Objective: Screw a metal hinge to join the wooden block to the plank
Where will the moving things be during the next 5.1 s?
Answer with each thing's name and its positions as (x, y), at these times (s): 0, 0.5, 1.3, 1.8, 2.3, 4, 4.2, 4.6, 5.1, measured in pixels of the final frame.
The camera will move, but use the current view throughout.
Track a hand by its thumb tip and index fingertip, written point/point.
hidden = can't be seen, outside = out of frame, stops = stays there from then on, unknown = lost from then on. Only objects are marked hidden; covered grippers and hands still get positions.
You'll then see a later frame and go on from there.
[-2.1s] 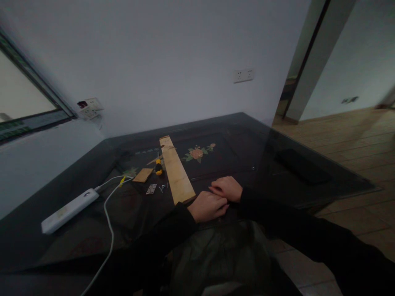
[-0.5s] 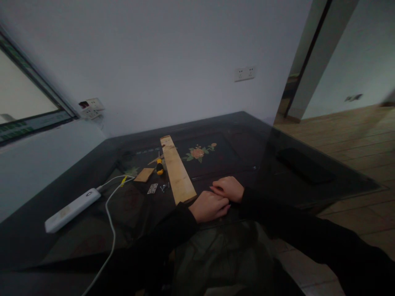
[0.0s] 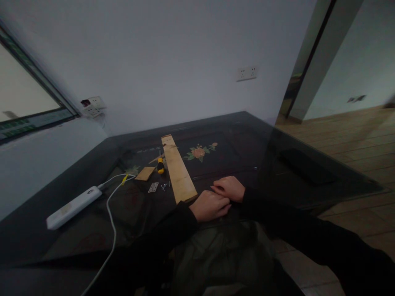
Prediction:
long wooden plank: (177, 169) (177, 169) (177, 169) (177, 169) (177, 169) (176, 169) (177, 169) (179, 169) (204, 169)
left hand: (229, 207)/(222, 207) (228, 206)/(222, 208) (228, 206)/(222, 207) (228, 206)/(222, 207) (229, 206)/(222, 207) (170, 160)/(172, 158) (171, 161)/(174, 158) (173, 162)/(173, 159) (197, 165)/(198, 160)
right hand: (211, 187)/(218, 192) (211, 187)/(218, 192) (211, 187)/(218, 192) (212, 186)/(218, 191) (212, 186)/(218, 191) (179, 169)/(179, 160) (177, 170)/(178, 159) (180, 170)/(180, 160) (205, 174)/(204, 162)

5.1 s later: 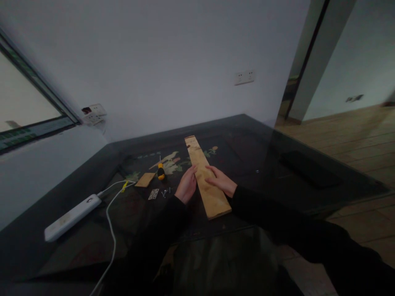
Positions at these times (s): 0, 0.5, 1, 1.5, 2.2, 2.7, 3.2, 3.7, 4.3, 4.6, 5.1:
long wooden plank: (204, 174) (211, 176) (210, 176) (209, 177) (209, 177) (209, 177) (209, 177) (209, 175) (211, 181) stops
yellow and black screwdriver: (160, 170) (160, 170) (160, 170) (161, 172) (182, 170) (203, 167) (221, 163) (235, 167) stops
left hand: (197, 170)/(198, 165) (201, 172)/(201, 166) (201, 173)/(203, 167) (159, 167)/(155, 168) unknown
right hand: (205, 179)/(204, 167) (215, 182)/(212, 168) (214, 184)/(212, 171) (216, 180)/(212, 169) (216, 173)/(214, 164) (207, 161)/(203, 163) (218, 155)/(217, 154) (231, 163)/(231, 159) (230, 166)/(230, 161) (228, 165)/(230, 160) (235, 157)/(236, 155)

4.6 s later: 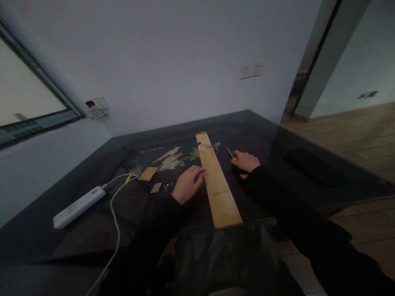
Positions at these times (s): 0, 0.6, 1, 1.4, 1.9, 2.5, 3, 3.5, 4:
metal hinge: (156, 187) (156, 187) (156, 187) (156, 187) (156, 187) (156, 187) (164, 186) (178, 184) (191, 182)
bunch of small screws: (168, 187) (171, 184) (178, 185) (186, 186) (195, 187) stops
left hand: (200, 176)/(206, 172) (174, 183)/(171, 181) (184, 183)/(186, 182) (197, 187)/(198, 186) (193, 187)/(193, 183) (157, 190)/(157, 183) (166, 188)/(166, 185) (191, 180)/(195, 177) (155, 173)/(150, 168)
right hand: (232, 161)/(234, 156) (239, 153)/(240, 151) (215, 159)/(214, 160) (197, 178)/(195, 174) (198, 184)/(196, 182) (195, 191)/(191, 188) (196, 189)/(192, 189) (196, 192)/(192, 192) (192, 189)/(191, 185)

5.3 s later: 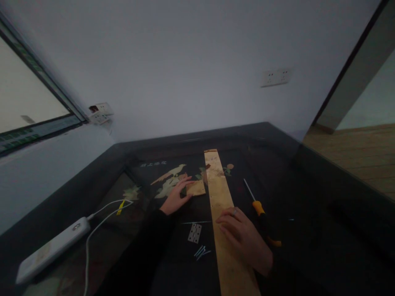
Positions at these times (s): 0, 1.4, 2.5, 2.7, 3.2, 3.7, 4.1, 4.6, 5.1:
metal hinge: (195, 233) (196, 232) (200, 218) (201, 217) (200, 214) (200, 217) (202, 209) (210, 215) (212, 212)
left hand: (192, 194)/(195, 183) (194, 232)/(196, 223) (200, 226)/(199, 219) (199, 222)/(198, 220) (199, 216)/(195, 218) (201, 218)/(196, 219) (201, 215)/(194, 212) (210, 229)/(207, 215) (213, 231)/(213, 217)
right hand: (223, 226)/(216, 225) (226, 227)/(221, 227) (217, 217)/(217, 202) (217, 219)/(216, 205) (217, 222)/(217, 206) (217, 226)/(217, 209) (210, 225)/(210, 220) (209, 234)/(215, 234) (212, 227)/(217, 230)

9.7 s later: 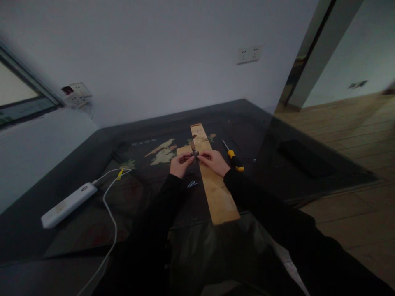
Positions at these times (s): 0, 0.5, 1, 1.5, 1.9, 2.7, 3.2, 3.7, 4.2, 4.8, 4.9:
metal hinge: (195, 155) (195, 155) (196, 156) (196, 157) (197, 157) (196, 156) (197, 157) (197, 157) (197, 158) (200, 162) (200, 162)
left hand: (196, 158)/(192, 156) (194, 157)/(193, 152) (198, 160)/(196, 157) (196, 159)/(194, 153) (201, 163)/(198, 154) (198, 159)/(197, 152) (199, 160)/(197, 152) (199, 160)/(197, 154) (198, 160)/(195, 158) (199, 160)/(202, 161) (200, 160)/(202, 161)

